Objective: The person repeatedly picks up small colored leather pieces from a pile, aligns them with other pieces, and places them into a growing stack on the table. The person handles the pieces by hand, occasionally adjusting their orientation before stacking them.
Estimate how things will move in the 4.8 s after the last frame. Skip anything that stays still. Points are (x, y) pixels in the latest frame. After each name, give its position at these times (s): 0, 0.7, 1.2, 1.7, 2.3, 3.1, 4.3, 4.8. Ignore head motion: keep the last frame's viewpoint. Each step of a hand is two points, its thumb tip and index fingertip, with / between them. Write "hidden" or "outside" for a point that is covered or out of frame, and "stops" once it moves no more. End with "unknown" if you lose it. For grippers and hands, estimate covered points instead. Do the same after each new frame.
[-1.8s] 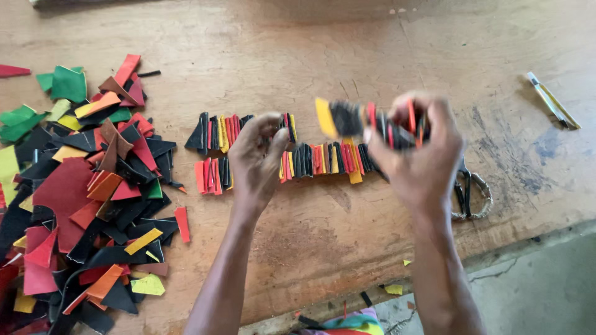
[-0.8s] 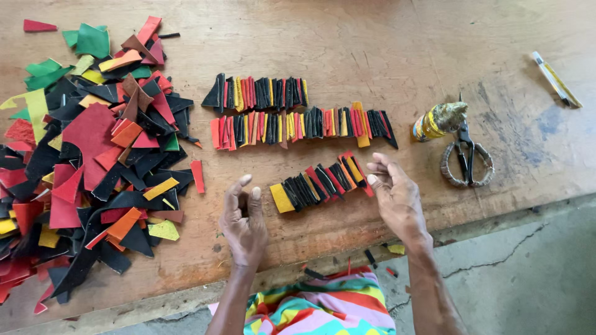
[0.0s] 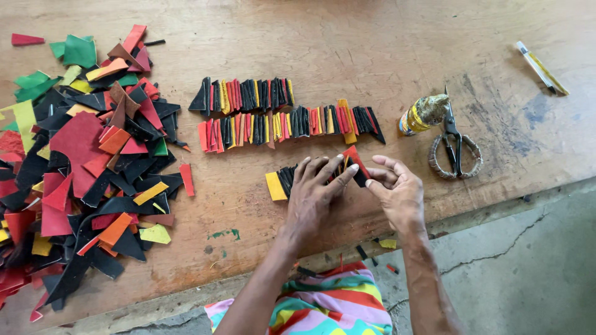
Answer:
short row of stacked leather pieces: (303, 179) (317, 156) (316, 172) (301, 186) (295, 192) (295, 185) (290, 182) (286, 182)
long tapered red leather strip: (356, 158) (369, 167) (375, 158) (354, 176) (352, 215) (372, 173) stops
black leather piece: (359, 175) (370, 180) (377, 173) (350, 191) (340, 241) hidden hidden hidden
mustard yellow leather piece: hidden (353, 168) (352, 199) (335, 189) (334, 195) (332, 196) (329, 189) (351, 190)
left hand: (337, 192)/(356, 164) (339, 191)/(356, 171) (343, 207)/(343, 178) (312, 201)/(278, 163) (325, 244)/(331, 238) (306, 217)/(318, 196) (317, 199)/(315, 185) (323, 214)/(314, 183)
right hand: (367, 181)/(375, 158) (383, 183)/(390, 169) (390, 183)/(392, 168) (363, 204)/(356, 183) (353, 207)/(350, 208) (327, 217)/(333, 181) (337, 191)/(335, 182) (366, 201)/(362, 194)

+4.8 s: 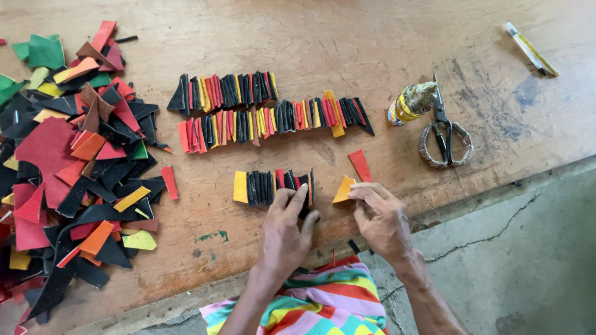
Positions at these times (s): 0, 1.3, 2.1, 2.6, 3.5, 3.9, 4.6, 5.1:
black leather piece: hidden (291, 210) (299, 213) (279, 219) (294, 218) stops
mustard yellow leather piece: (344, 190) (341, 208) (317, 209) (320, 210) (312, 214) stops
left hand: (316, 216)/(305, 185) (290, 227)/(291, 221) (302, 226)/(283, 186) (287, 226)/(284, 207) (295, 221)/(292, 201) stops
right hand: (359, 201)/(355, 193) (345, 216)/(346, 188) (325, 215)/(324, 189) (326, 216)/(326, 191) (317, 220)/(317, 198) (320, 213)/(320, 196) (315, 212)/(313, 197) (314, 212)/(313, 195)

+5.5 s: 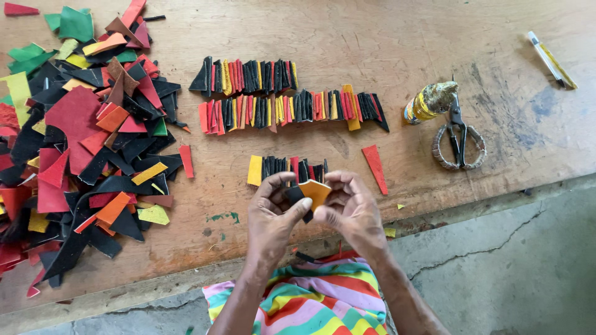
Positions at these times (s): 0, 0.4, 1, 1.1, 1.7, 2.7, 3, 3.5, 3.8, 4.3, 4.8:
black leather piece: (297, 199) (305, 202) (317, 208) (315, 206) (320, 206) (324, 209) (325, 207) (321, 206) (317, 199) (317, 193) (317, 194)
mustard yellow leather piece: (315, 193) (299, 188) (298, 197) (297, 197) (306, 208) (304, 215) (302, 214) (303, 212) (304, 206) stops
left hand: (308, 201)/(296, 180) (299, 198)/(284, 186) (312, 203)/(304, 190) (310, 203)/(306, 186) (305, 200)/(306, 190) (309, 199)/(313, 195) (305, 197)/(310, 197) (306, 195)/(310, 194) (304, 193)/(307, 187) (302, 198)/(304, 184) (303, 200)/(304, 183)
right hand: (318, 211)/(326, 180) (306, 209)/(312, 193) (320, 196)/(320, 181) (319, 202)/(321, 182) (323, 197)/(324, 180) (324, 198)/(325, 185) (323, 194)/(323, 183) (320, 192)/(321, 181) (321, 192)/(320, 180) (321, 197)/(319, 196) (319, 197)/(317, 198)

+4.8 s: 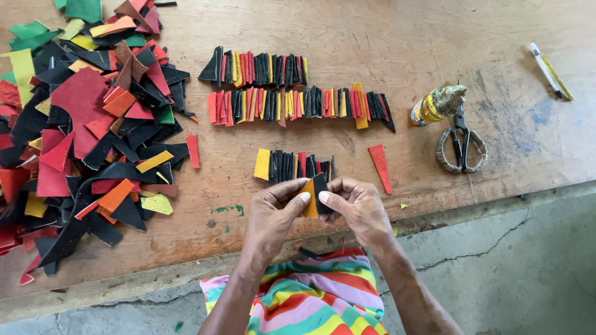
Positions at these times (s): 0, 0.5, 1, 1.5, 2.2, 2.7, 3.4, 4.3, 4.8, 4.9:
mustard yellow leather piece: (309, 199) (306, 197) (307, 198) (308, 197) (305, 195) (304, 195) (302, 188) (303, 188) (304, 194) (305, 197)
left hand: (308, 197)/(309, 180) (308, 203)/(307, 180) (309, 196)/(310, 180) (308, 202)/(309, 177) (307, 203)/(307, 179) (307, 202)/(306, 178) (305, 196)/(302, 171) (303, 200)/(302, 182) (302, 197)/(305, 189) (304, 202)/(307, 193)
right hand: (324, 195)/(321, 196) (324, 199)/(321, 197) (322, 197)/(320, 200) (326, 205)/(323, 197) (323, 208)/(317, 198) (321, 208)/(316, 198) (318, 200)/(318, 190) (321, 205)/(315, 189) (312, 198)/(313, 197) (312, 199)/(315, 194)

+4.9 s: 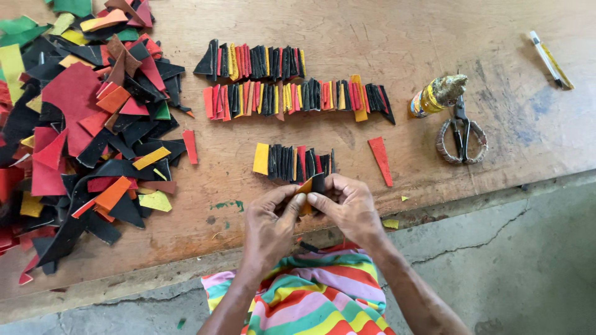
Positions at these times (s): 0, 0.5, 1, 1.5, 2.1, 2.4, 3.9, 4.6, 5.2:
black leather piece: (318, 186) (316, 215) (305, 193) (305, 201) (282, 199) (279, 208) (276, 201) (278, 199) (281, 199)
mustard yellow leather piece: (304, 194) (303, 219) (293, 204) (290, 207) (265, 212) (265, 223) (260, 213) (264, 210) (267, 211)
left hand: (303, 199)/(307, 190) (303, 202)/(305, 197) (292, 192)/(294, 181) (293, 214)/(286, 191) (284, 220)/(272, 194) (268, 212)/(269, 203) (266, 216)/(254, 189) (271, 220)/(268, 197) (273, 225)/(275, 200)
right hand: (311, 196)/(314, 191) (317, 198)/(313, 193) (317, 206)/(313, 184) (299, 222)/(298, 215) (294, 213)/(293, 222) (281, 232)/(282, 226) (286, 215)/(281, 205) (286, 210)/(281, 205) (288, 215)/(281, 210)

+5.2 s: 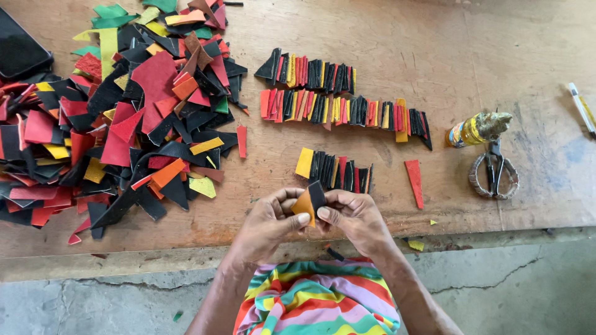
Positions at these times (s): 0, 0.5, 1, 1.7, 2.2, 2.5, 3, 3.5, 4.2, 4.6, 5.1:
black leather piece: (318, 197) (318, 193) (316, 191) (314, 189) (316, 194) (317, 198) (295, 198) (264, 207) stops
mustard yellow leather piece: (304, 206) (301, 199) (299, 195) (296, 191) (300, 196) (300, 202) (285, 207) (243, 213) stops
pile of colored leather scraps: (149, 117) (149, 117) (149, 117) (149, 117) (149, 117) (149, 117) (149, 117) (149, 117) (181, 113) (158, 106) (139, 86)
short red leather strip: (242, 141) (242, 141) (242, 141) (242, 141) (242, 141) (242, 141) (242, 141) (242, 141) (252, 142) (236, 133) (225, 104)
left hand: (309, 219)/(310, 198) (305, 210)/(299, 184) (302, 206)/(294, 182) (300, 199)/(290, 181) (300, 200)/(295, 182) (301, 208)/(299, 192) (291, 207)/(285, 189) (256, 198)/(245, 177) (197, 213)/(127, 183) (199, 189)/(163, 168) (191, 173)/(140, 156)
right hand: (321, 213)/(315, 208) (322, 207)/(320, 199) (319, 205)/(317, 198) (315, 202)/(313, 194) (311, 216)/(311, 199) (313, 215)/(312, 219) (304, 233)/(302, 218) (346, 226)/(344, 214) (211, 209)/(212, 151) (214, 185)/(194, 147) (207, 154)/(195, 111)

